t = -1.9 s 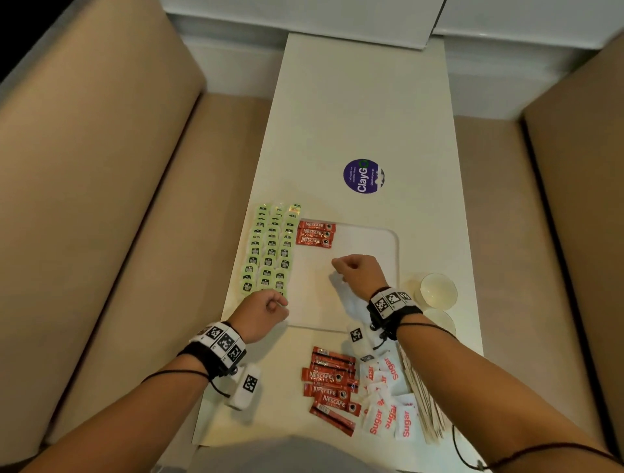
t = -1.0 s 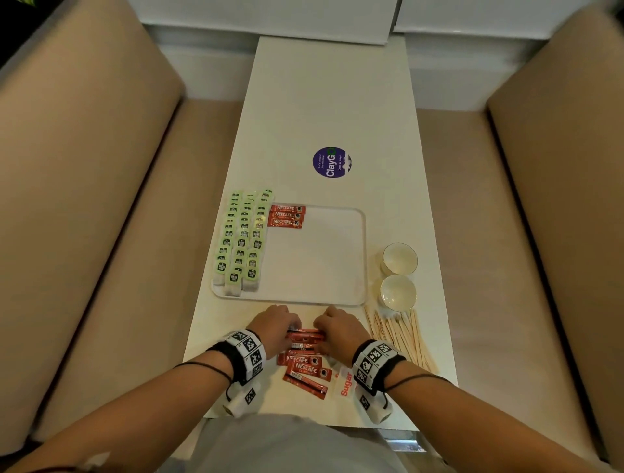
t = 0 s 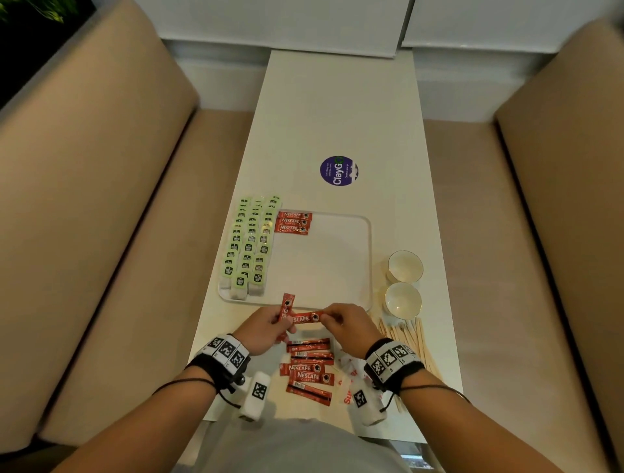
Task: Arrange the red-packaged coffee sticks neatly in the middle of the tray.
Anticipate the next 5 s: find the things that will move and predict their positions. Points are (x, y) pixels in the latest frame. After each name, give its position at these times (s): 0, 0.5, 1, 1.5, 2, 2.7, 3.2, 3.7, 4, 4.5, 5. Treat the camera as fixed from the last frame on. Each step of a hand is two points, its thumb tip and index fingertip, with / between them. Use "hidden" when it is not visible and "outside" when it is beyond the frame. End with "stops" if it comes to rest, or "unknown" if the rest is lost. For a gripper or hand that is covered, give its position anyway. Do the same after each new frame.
red Nescafe coffee stick: (305, 317) (302, 298) (300, 296) (295, 270) (294, 242) (291, 237) stops
red Nescafe coffee stick: (287, 306) (282, 286) (278, 282) (258, 272) (249, 261) (250, 258) (250, 258) (262, 262) (267, 261) (289, 243) (288, 245)
left hand: (291, 319)/(295, 324) (283, 296)/(288, 296) (280, 292)/(283, 292) (257, 284)/(262, 282) (248, 271)/(255, 271) (250, 269)/(255, 271) (248, 274)/(255, 272) (256, 265)/(256, 270) (260, 264)/(259, 268) (250, 276)/(252, 275) (249, 284)/(252, 283)
right hand: (323, 314)/(318, 318) (322, 298)/(318, 293) (322, 296)/(319, 297) (319, 270)/(315, 271) (310, 241)/(310, 242) (309, 236)/(311, 238) (288, 235)/(294, 245) (278, 255)/(277, 254) (289, 254)/(287, 260) (309, 242)/(304, 247) (308, 243)/(304, 253)

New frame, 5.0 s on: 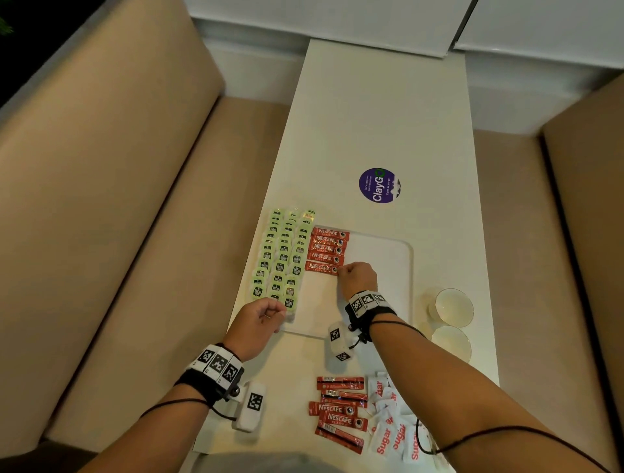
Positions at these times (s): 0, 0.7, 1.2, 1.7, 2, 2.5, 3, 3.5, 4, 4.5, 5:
red Nescafe coffee stick: (340, 382) (340, 382) (339, 386) (337, 387) (338, 386) (340, 378) (344, 363) (337, 361) (338, 354) (330, 341) (328, 322)
red Nescafe coffee stick: (344, 398) (344, 398) (344, 398) (334, 393) (335, 392) (328, 383) (314, 343) (303, 335) (309, 325) (295, 321) (292, 310)
left hand: (282, 314)/(285, 313) (308, 347)/(310, 341) (333, 397)/(336, 371) (323, 394)/(325, 380) (328, 397)/(329, 381) (335, 383)/(327, 394) (328, 353)/(326, 363) (327, 350)/(313, 349) (330, 346)/(319, 342) (315, 333)/(307, 338) (314, 321)/(303, 325)
right hand: (344, 268)/(339, 277) (340, 303)/(338, 309) (349, 392)/(346, 367) (348, 389)/(353, 383) (350, 387)/(355, 384) (347, 380)/(349, 376) (355, 370)/(359, 374) (341, 392)/(342, 377) (336, 354)/(338, 359) (346, 341)/(347, 353) (350, 318)/(346, 324)

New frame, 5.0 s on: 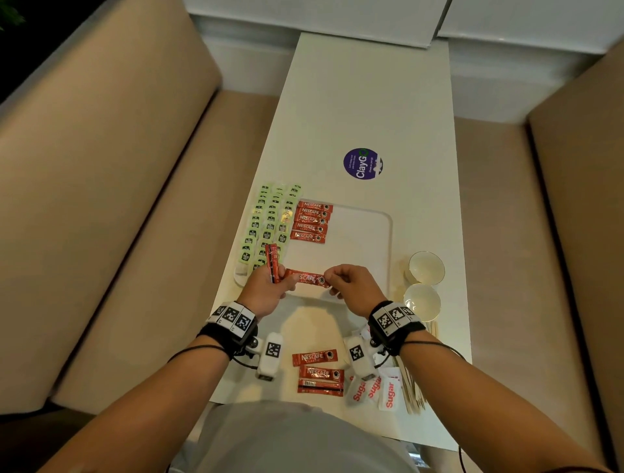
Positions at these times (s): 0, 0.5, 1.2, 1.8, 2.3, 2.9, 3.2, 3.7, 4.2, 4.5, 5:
red Nescafe coffee stick: (307, 278) (303, 266) (306, 246) stops
red Nescafe coffee stick: (273, 263) (270, 254) (270, 247) (275, 251) (285, 264) (293, 265) (305, 255) stops
left hand: (294, 277)/(283, 279) (289, 266)/(280, 269) (273, 248)/(280, 266) (277, 262)/(283, 262) (287, 265)/(296, 256) (283, 264)/(284, 263) (280, 269)/(279, 265) (283, 283)/(281, 280) (284, 289)/(283, 285) (295, 308)/(294, 302) (307, 358)/(309, 340)
right hand: (328, 274)/(324, 280) (324, 263)/(320, 268) (321, 244)/(319, 251) (320, 241)/(324, 248) (300, 247)/(301, 261) (314, 261)/(309, 265) (326, 257)/(323, 258) (318, 249)/(317, 252) (318, 251)/(324, 251) (322, 278)/(323, 277) (326, 355)/(323, 341)

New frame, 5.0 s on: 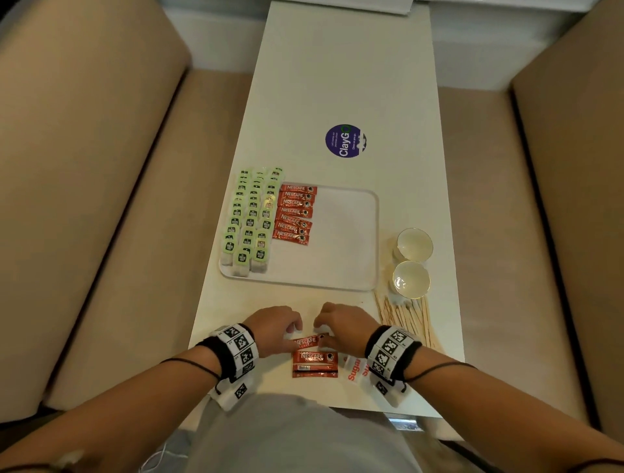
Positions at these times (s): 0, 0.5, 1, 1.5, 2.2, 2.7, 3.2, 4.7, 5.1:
red Nescafe coffee stick: (309, 341) (312, 331) (287, 319) (272, 317) (274, 285) (266, 250) (279, 244) (286, 245) (284, 253)
red Nescafe coffee stick: (315, 357) (315, 357) (310, 358) (299, 358) (294, 290) (275, 257) hidden hidden hidden
red Nescafe coffee stick: (315, 371) (315, 371) (315, 371) (299, 363) (296, 293) (285, 273) hidden hidden hidden
left hand: (300, 343)/(301, 326) (307, 336)/(307, 334) (276, 328)/(283, 333) (268, 329)/(267, 331) (282, 288)/(281, 295) (279, 251)/(282, 259) (288, 249)/(292, 229) (295, 258)/(289, 225) (292, 267)/(285, 227)
right hand: (318, 340)/(315, 325) (317, 331)/(320, 331) (315, 362)/(311, 336) (307, 356)/(309, 349) (284, 300)/(284, 291) (272, 272)/(277, 250) (302, 235)/(308, 229) (303, 244)/(306, 232) (302, 254)/(304, 240)

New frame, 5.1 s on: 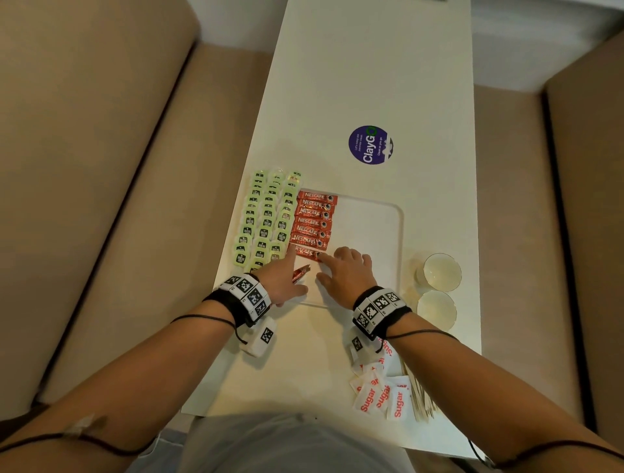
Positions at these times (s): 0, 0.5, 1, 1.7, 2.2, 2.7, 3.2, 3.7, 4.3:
red Nescafe coffee stick: (300, 273) (298, 269) (297, 284) (300, 278) (294, 285) (284, 253) (311, 262) (304, 264) (302, 263)
red Nescafe coffee stick: hidden hidden (285, 282) (256, 266) (257, 271) (259, 275) (260, 280) (262, 278) (264, 277)
red Nescafe coffee stick: hidden hidden (276, 306) (258, 291) (258, 276) (258, 262) (257, 248) (254, 248) (249, 245)
left hand: (308, 288)/(302, 241) (306, 289)/(309, 248) (298, 301)/(304, 299) (270, 276)/(276, 277) (291, 290)/(283, 295) (283, 256)/(282, 255) (270, 262)/(273, 257) (261, 244)/(272, 267) (266, 246)/(267, 260)
right hand: (319, 272)/(320, 255) (319, 267)/(321, 250) (312, 278)/(308, 276) (313, 293)/(314, 287) (309, 274)/(308, 257) (295, 265)/(290, 265) (334, 260)/(328, 263) (324, 262)/(322, 266) (319, 260)/(323, 271)

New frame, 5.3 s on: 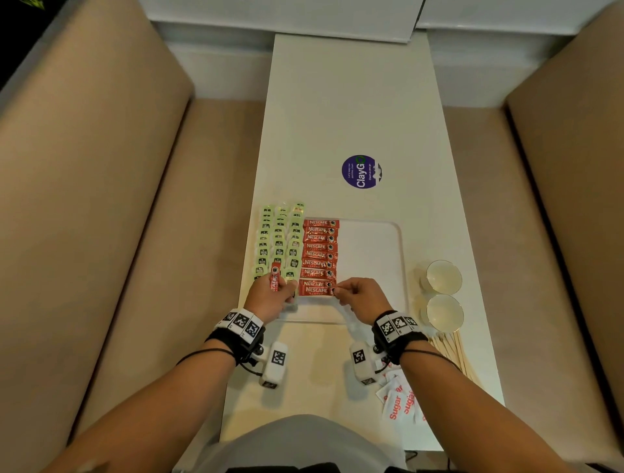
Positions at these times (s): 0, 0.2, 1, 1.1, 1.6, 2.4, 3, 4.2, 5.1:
red Nescafe coffee stick: (275, 277) (274, 283) (284, 288) (286, 287) (303, 298) (319, 309) stops
left hand: (293, 281)/(284, 286) (290, 287)/(287, 292) (288, 303)/(292, 296) (289, 303)/(294, 299) (299, 301)/(300, 308) (307, 304)/(303, 302) (307, 297)/(303, 293) (323, 287)/(313, 264) (325, 281)/(313, 253)
right hand: (336, 290)/(335, 294) (341, 298)/(343, 307) (327, 294)/(339, 310) (329, 288)/(345, 308) (322, 288)/(319, 290) (335, 305)/(336, 312) (333, 293)/(339, 292) (325, 274)/(325, 266) (326, 270)/(328, 255)

